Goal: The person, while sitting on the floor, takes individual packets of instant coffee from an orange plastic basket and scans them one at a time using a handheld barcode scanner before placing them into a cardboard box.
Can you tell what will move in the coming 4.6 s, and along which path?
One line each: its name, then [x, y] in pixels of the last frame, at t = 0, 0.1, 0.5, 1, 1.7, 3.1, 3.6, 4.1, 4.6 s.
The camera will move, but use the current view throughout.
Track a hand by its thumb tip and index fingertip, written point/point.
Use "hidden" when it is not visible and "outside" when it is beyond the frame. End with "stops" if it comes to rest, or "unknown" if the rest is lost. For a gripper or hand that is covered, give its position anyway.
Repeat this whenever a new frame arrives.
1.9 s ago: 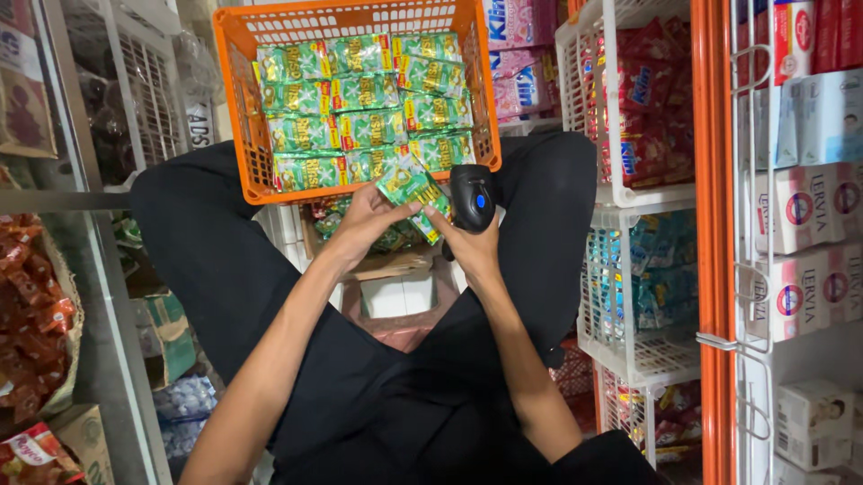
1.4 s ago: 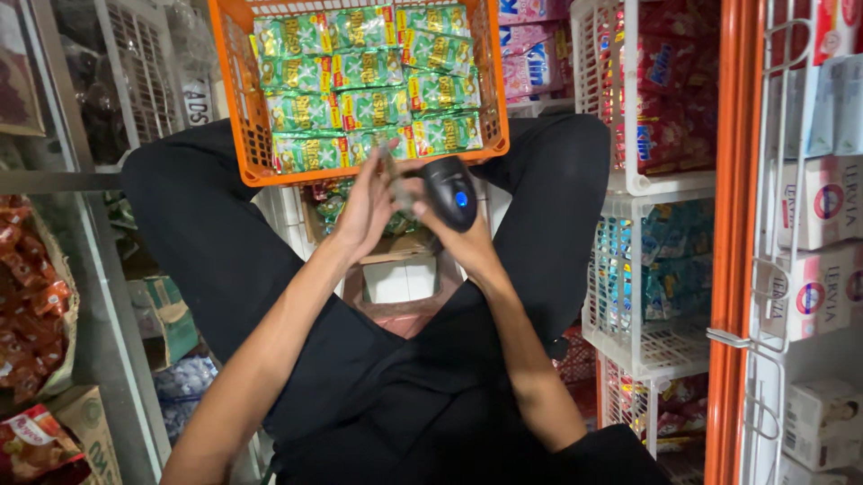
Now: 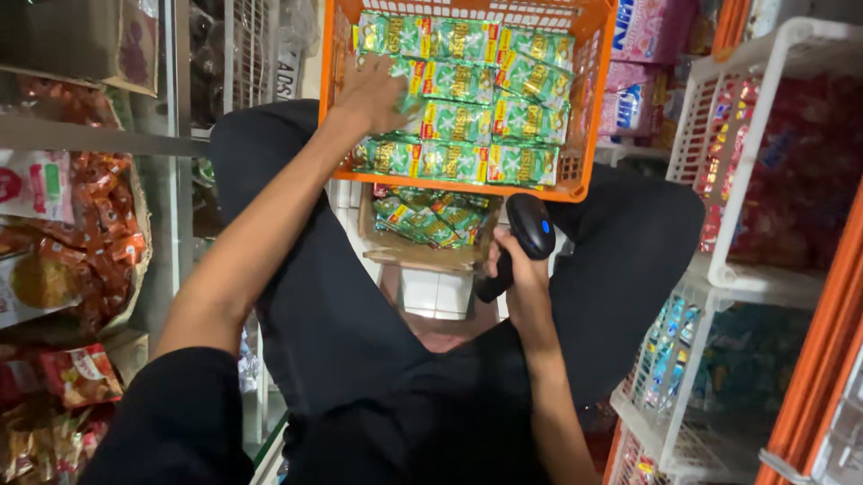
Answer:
black handheld barcode scanner: [527, 232] [526, 228] [517, 224] [533, 236] [556, 264] [520, 256] [541, 256] [552, 253] [550, 253]
green sachet packet: hidden hidden hidden hidden hidden [508, 130] [497, 199] [461, 142] [469, 167]
left hand: [408, 115]/[406, 86] [387, 113]/[394, 88] [405, 137]/[400, 101] [415, 161]/[430, 120] [463, 239]/[471, 232] [489, 113]/[489, 104] [522, 205]/[515, 180] [465, 150]/[471, 126] [467, 175]/[484, 153]
right hand: [501, 235]/[503, 237] [498, 229]/[501, 235] [487, 227]/[491, 238] [503, 242]/[508, 249] [541, 259]/[543, 262] [490, 265]/[489, 266] [499, 264]/[507, 270] [522, 261]/[526, 247] [518, 260]/[519, 251]

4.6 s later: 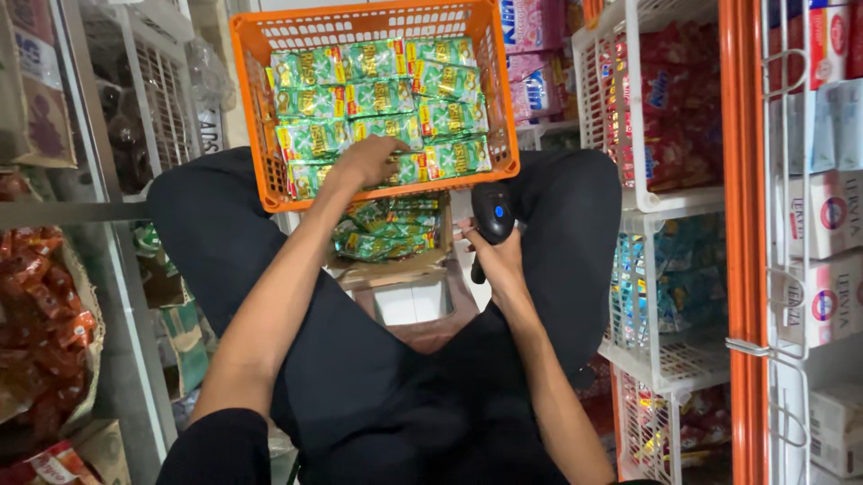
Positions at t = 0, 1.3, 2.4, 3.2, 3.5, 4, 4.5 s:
black handheld barcode scanner: [491, 216] [500, 217] [475, 251] [501, 219] [520, 218] [525, 219] [516, 215]
green sachet packet: hidden [412, 260] [447, 181] [458, 181] [467, 192] [463, 143] [479, 117]
left hand: [399, 173]/[409, 149] [412, 266]/[412, 239] [452, 200]/[453, 183] [466, 202]/[464, 182] [461, 228]/[465, 166] [464, 144]/[466, 128] [461, 149]/[477, 118]
right hand: [465, 231]/[464, 223] [476, 232]/[481, 221] [438, 259]/[458, 238] [469, 220]/[467, 230] [496, 217]/[493, 221] [504, 218]/[501, 217] [495, 216]/[494, 218]

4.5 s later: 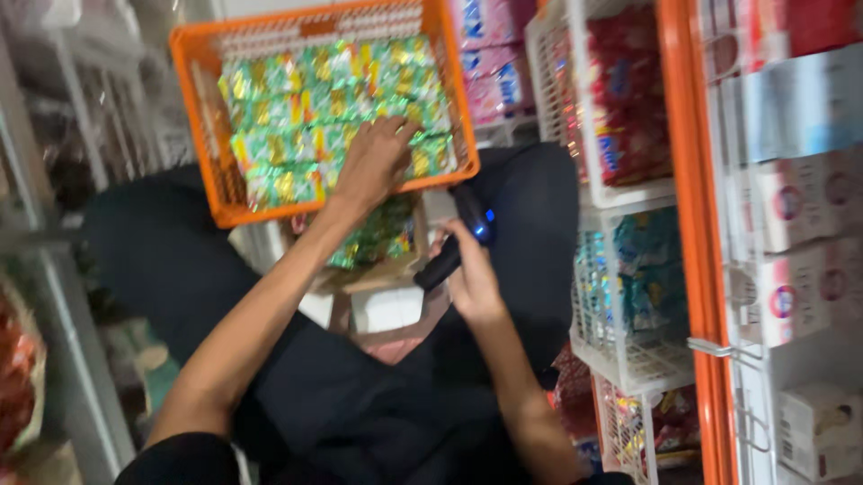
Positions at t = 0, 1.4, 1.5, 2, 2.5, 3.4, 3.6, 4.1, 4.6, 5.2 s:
black handheld barcode scanner: [468, 225] [455, 242] [449, 237] [438, 266] [422, 238] [421, 235] [456, 227] [401, 128] [424, 97] [512, 174]
green sachet packet: hidden [378, 266] [371, 258] [392, 213] [349, 147] [364, 158] [388, 174] [370, 183] [270, 114] hidden
left hand: [404, 158]/[418, 125] [367, 279]/[381, 246] [363, 275]/[377, 246] [354, 197]/[364, 185] [346, 165]/[347, 138] [380, 192]/[350, 137] [391, 210]/[381, 152] [346, 195]/[363, 148] [272, 125]/[275, 84] [280, 148]/[278, 90]
right hand: [445, 227]/[445, 229] [430, 244]/[438, 237] [413, 258]/[421, 239] [412, 256]/[421, 243] [392, 249]/[403, 254] [396, 242]/[408, 244] [419, 233]/[428, 232] [376, 164]/[382, 139] [397, 119]/[408, 109] [480, 171]/[468, 181]

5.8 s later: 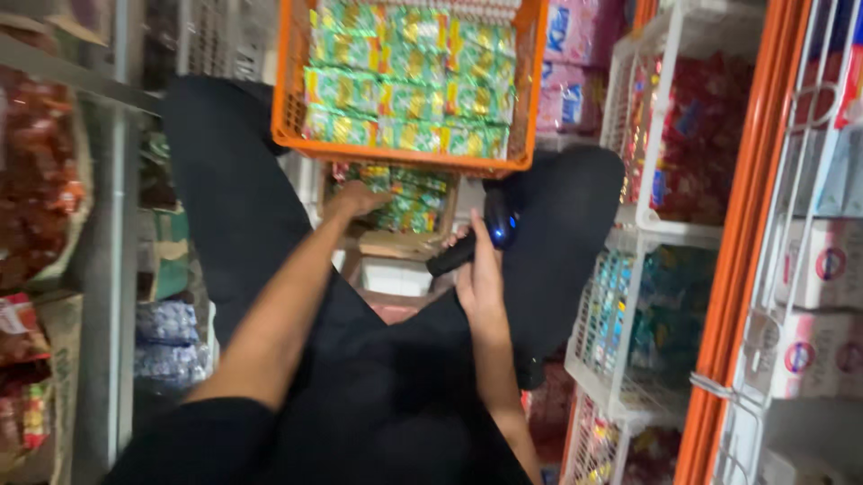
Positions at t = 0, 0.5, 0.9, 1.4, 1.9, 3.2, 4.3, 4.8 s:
black handheld barcode scanner: [491, 226] [484, 227] [462, 216] [454, 212] [472, 206] [528, 66] [453, 257] [466, 260]
green sachet packet: hidden [365, 205] [399, 195] [433, 124] [435, 139] [417, 41] hidden hidden
green sachet packet: hidden hidden hidden hidden hidden hidden [402, 204] [437, 235]
left hand: [390, 196]/[359, 201] [374, 202]/[368, 195] [387, 211]/[420, 176] [411, 112]/[414, 110] [409, 114]/[410, 129] [409, 70]/[431, 35] [364, 220]/[370, 219] [422, 227]/[416, 231]
right hand: [474, 213]/[472, 221] [467, 215]/[465, 228] [422, 222]/[433, 213] [430, 216]/[444, 230] [444, 200]/[448, 212] [493, 61]/[496, 62] [451, 239]/[437, 252] [470, 234]/[456, 251]

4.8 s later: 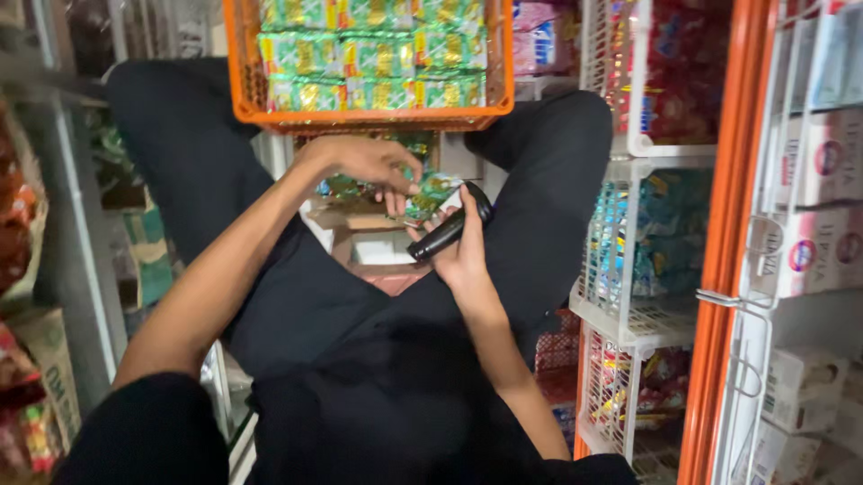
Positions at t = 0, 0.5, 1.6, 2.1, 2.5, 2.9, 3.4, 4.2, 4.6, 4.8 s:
black handheld barcode scanner: [464, 217] [492, 189] [431, 181] [466, 103] [494, 78] [509, 82] [497, 82] [490, 77] [466, 85] [465, 116]
green sachet packet: [430, 197] [435, 191] [415, 88] [419, 104] outside [454, 18] [453, 17] outside hidden hidden
left hand: [415, 190]/[409, 196] [427, 189]/[440, 162] [421, 85]/[419, 74] [434, 81]/[448, 96] [431, 26]/outside [447, 6]/outside [450, 52]/[466, 24] [423, 14]/outside [346, 176]/[342, 147] [367, 195]/[353, 184]
right hand: [464, 190]/[452, 209] [438, 206]/[464, 178] [409, 186]/[413, 201] [446, 108]/[447, 106] [467, 78]/[465, 77] [487, 73]/[475, 81] [478, 75]/[467, 82] [467, 74]/[463, 75] [451, 77]/[447, 94] [446, 105]/[448, 118]

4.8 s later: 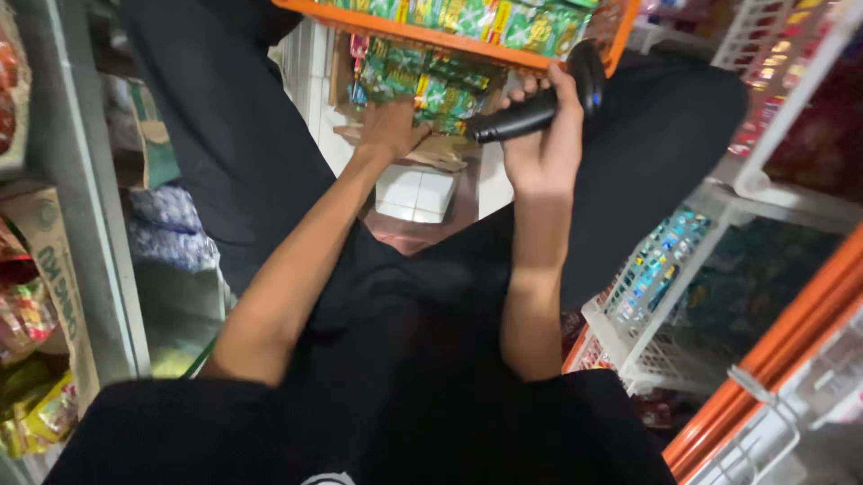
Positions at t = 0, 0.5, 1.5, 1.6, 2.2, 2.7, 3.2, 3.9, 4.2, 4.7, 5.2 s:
black handheld barcode scanner: [572, 89] [502, 180] [519, 272] [535, 255] outside outside outside [665, 103] [522, 250] [564, 219] [560, 203]
green sachet packet: hidden [461, 166] [499, 120] [509, 102] [612, 21] outside outside hidden hidden hidden hidden
green sachet packet: hidden hidden hidden hidden hidden hidden hidden hidden hidden [453, 147] [511, 149]
left hand: [422, 129]/[409, 110] [450, 166]/[447, 160] [481, 131]/[479, 97] [498, 127]/[488, 85] [571, 71]/outside outside outside [442, 149]/[433, 124] [411, 139]/[413, 126] [448, 143]/[464, 132] [462, 131]/[459, 110]
right hand: [554, 68]/[550, 84] [467, 211]/[491, 178] [484, 287]/[477, 298] [496, 270]/[490, 281] [670, 12]/outside outside outside [629, 113]/[603, 143] [501, 256]/[487, 255] [538, 223]/[520, 220] [515, 211]/[518, 188]

